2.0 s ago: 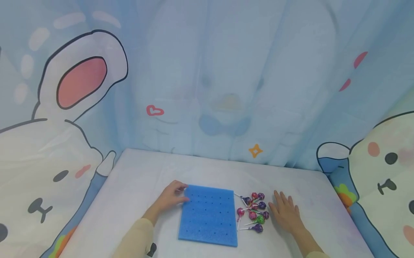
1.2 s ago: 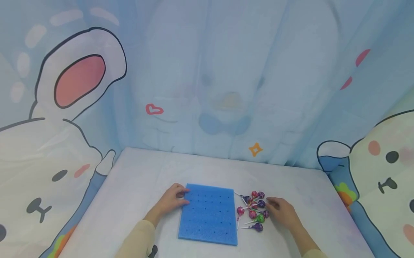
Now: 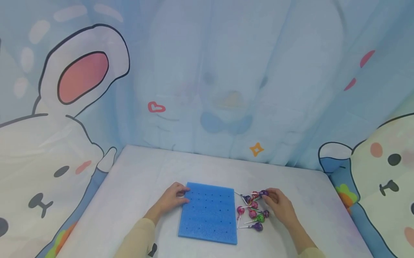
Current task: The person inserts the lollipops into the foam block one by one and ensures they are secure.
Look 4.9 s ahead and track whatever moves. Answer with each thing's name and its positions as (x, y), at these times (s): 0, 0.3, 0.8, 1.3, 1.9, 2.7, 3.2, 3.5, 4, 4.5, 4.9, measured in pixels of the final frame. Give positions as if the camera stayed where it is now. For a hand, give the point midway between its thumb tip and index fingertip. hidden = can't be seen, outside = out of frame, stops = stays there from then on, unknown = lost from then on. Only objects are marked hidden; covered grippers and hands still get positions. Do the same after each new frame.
purple lollipop: (264, 193) (257, 186) (239, 177) (219, 177) (207, 182) (204, 184) stops
right hand: (274, 190) (267, 183) (250, 175) (230, 175) (219, 179) (214, 182) (212, 182) (212, 182) (212, 182) (221, 181) (235, 183)

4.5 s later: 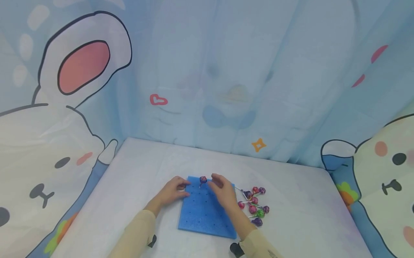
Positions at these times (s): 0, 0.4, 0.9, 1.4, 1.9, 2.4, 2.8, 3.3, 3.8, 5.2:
purple and red lollipop: (266, 209) (266, 209) (266, 209) (267, 209) (267, 209) (267, 208) (269, 200) (265, 192) (254, 185) (214, 180)
right hand: (222, 176) (236, 179) (255, 187) (272, 194) (278, 204) (275, 205) (278, 197) (274, 188) (262, 182) (224, 178)

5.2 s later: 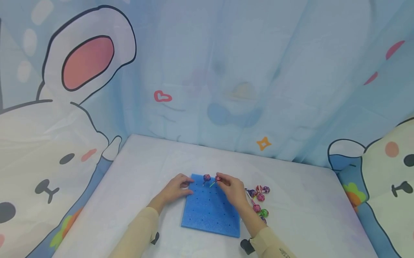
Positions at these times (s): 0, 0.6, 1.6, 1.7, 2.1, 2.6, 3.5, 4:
right hand: (228, 176) (224, 177) (225, 176) (226, 175) (237, 174) (253, 179) (281, 199) (278, 207)

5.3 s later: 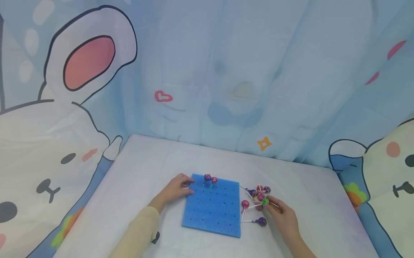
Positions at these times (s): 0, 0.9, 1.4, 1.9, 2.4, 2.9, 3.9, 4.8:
green lollipop: (265, 201) (253, 182) (242, 177) (230, 175) (225, 176) (222, 179) stops
right hand: (276, 197) (263, 179) (252, 175) (240, 173) (236, 174) (232, 176) (231, 179) (238, 178)

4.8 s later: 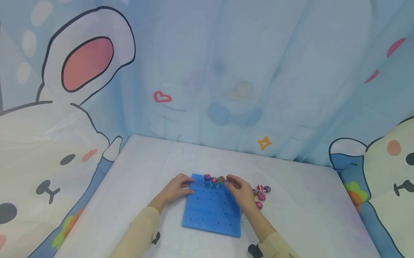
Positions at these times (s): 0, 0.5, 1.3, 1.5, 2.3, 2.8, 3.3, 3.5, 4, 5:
dark purple lollipop: (262, 222) (262, 222) (262, 222) (262, 222) (262, 221) (262, 220) (263, 210) (261, 206) (255, 194) (244, 178)
right hand: (237, 178) (249, 181) (272, 200) (275, 204) (273, 218) (270, 217) (273, 206) (272, 202) (267, 191) (253, 176)

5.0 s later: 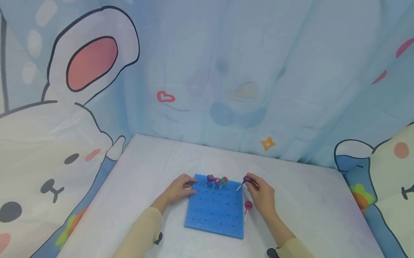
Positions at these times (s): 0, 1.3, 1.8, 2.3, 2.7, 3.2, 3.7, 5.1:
right hand: (257, 177) (255, 181) (254, 181) (254, 181) (254, 180) (254, 181) (253, 180) (284, 182)

